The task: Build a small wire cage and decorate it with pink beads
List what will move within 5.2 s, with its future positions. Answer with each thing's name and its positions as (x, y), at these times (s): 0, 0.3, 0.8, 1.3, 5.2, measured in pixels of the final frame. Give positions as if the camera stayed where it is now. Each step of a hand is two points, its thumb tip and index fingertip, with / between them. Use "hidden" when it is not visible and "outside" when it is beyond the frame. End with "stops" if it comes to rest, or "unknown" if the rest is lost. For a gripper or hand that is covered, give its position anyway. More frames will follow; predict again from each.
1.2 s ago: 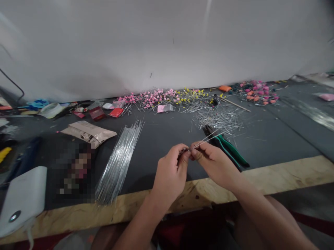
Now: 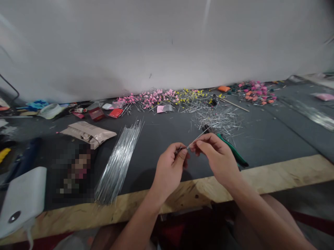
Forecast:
small silver wire cage with long stem: (185, 149) (187, 153) (186, 153) (184, 154) (190, 155)
right hand: (198, 142)/(197, 145) (197, 143)/(198, 149) (192, 146)/(188, 145) (187, 153)/(187, 154) (195, 145)/(192, 145)

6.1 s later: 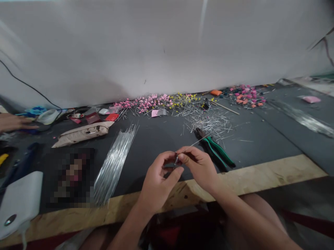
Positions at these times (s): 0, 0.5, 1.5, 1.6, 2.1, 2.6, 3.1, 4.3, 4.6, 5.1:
small silver wire cage with long stem: (176, 160) (175, 157) (171, 157) (172, 157) (171, 157) (172, 156) (177, 157) (175, 159) (173, 155) (171, 174)
left hand: (180, 168)/(177, 156) (175, 161)/(178, 155) (176, 156)/(179, 153) (176, 156)/(180, 154) (173, 154)/(175, 154) (176, 155)/(177, 154) (178, 159)/(180, 157) (174, 162)/(182, 157) (172, 158)/(177, 155) (179, 167)/(180, 171)
right hand: (180, 157)/(177, 156) (179, 159)/(177, 158) (177, 162)/(174, 155) (177, 162)/(175, 156) (179, 164)/(177, 161) (181, 168)/(187, 152) (186, 152)/(185, 156) (178, 163)/(176, 159) (175, 164)/(175, 152) (182, 167)/(175, 164)

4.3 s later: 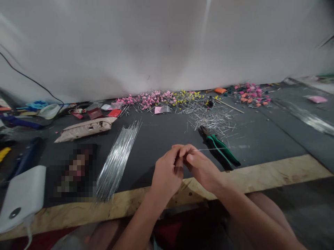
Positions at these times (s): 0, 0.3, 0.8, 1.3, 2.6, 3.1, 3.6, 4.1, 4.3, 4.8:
small silver wire cage with long stem: (181, 156) (179, 152) (177, 170) (179, 154) (182, 160) (185, 150) (182, 151) (182, 160) (179, 166) (178, 153)
left hand: (179, 158)/(187, 153) (177, 155)/(182, 152) (185, 164)/(186, 167) (186, 159)/(184, 149) (184, 152)/(185, 156) (184, 158)/(185, 146) (183, 156)/(183, 146) (181, 151)/(185, 157) (182, 154)/(184, 163) (187, 158)/(184, 150)
right hand: (185, 159)/(183, 155) (181, 160)/(181, 148) (188, 163)/(181, 160) (187, 153)/(184, 152) (187, 154)/(187, 153) (188, 151)/(188, 151) (187, 151)/(186, 149) (188, 156)/(183, 150) (189, 161)/(183, 158) (187, 152)/(182, 150)

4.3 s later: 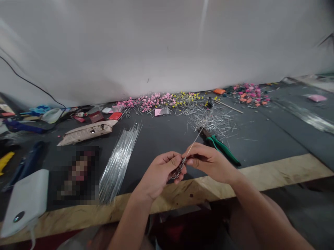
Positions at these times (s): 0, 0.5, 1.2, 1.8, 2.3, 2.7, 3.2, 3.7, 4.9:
small silver wire cage with long stem: (179, 167) (178, 154) (180, 153) (180, 154) (187, 160) (185, 158) (183, 153) (183, 165) (181, 154)
left hand: (182, 155)/(184, 165) (187, 160)/(184, 151) (181, 160)/(186, 148) (179, 157)/(184, 152) (187, 159)/(191, 159) (191, 163)/(189, 154) (183, 155)/(184, 153) (184, 156)/(185, 161) (182, 157)/(186, 148)
right hand: (189, 162)/(183, 160) (188, 154)/(182, 152) (186, 151)/(182, 149) (185, 157)/(180, 151) (192, 160)/(188, 157) (192, 156)/(188, 152) (189, 156)/(186, 151) (191, 158)/(186, 157) (188, 154)/(184, 150)

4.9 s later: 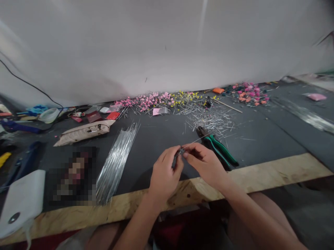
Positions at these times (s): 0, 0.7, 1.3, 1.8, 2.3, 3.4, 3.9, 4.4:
small silver wire cage with long stem: (178, 154) (180, 159) (179, 155) (182, 157) (180, 166) (177, 152) (177, 166) (181, 151)
left hand: (179, 157)/(183, 148) (181, 153)/(183, 157) (181, 157)/(184, 149) (179, 155)/(182, 157) (182, 155)/(184, 163) (179, 155)/(179, 147) (179, 153)/(181, 164) (179, 156)/(183, 145)
right hand: (185, 155)/(181, 150) (185, 155)/(182, 155) (186, 150)/(184, 151) (185, 156)/(183, 153) (186, 159)/(186, 157) (184, 153)/(182, 150) (185, 160)/(182, 157) (187, 149)/(185, 148)

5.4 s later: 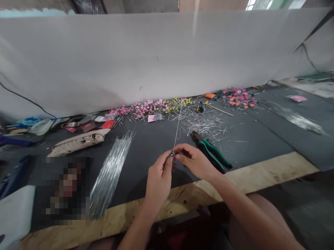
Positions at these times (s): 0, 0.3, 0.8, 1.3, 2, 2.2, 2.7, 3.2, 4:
small silver wire cage with long stem: (172, 155) (172, 158) (173, 162) (178, 164) (179, 166) (175, 163) (174, 171) (172, 159) (174, 159)
left hand: (172, 159)/(175, 153) (171, 159)/(174, 153) (171, 160)/(172, 158) (175, 163)/(179, 157) (175, 163)/(180, 157) (178, 164)/(179, 157) (174, 161)/(174, 172) (178, 162)/(176, 155) (175, 165)/(177, 154)
right hand: (176, 157)/(174, 153) (176, 158)/(172, 152) (178, 162)/(176, 164) (183, 163)/(179, 162) (182, 160)/(178, 156) (181, 159)/(179, 156) (180, 162)/(176, 161) (181, 158)/(177, 157) (179, 158)/(176, 156)

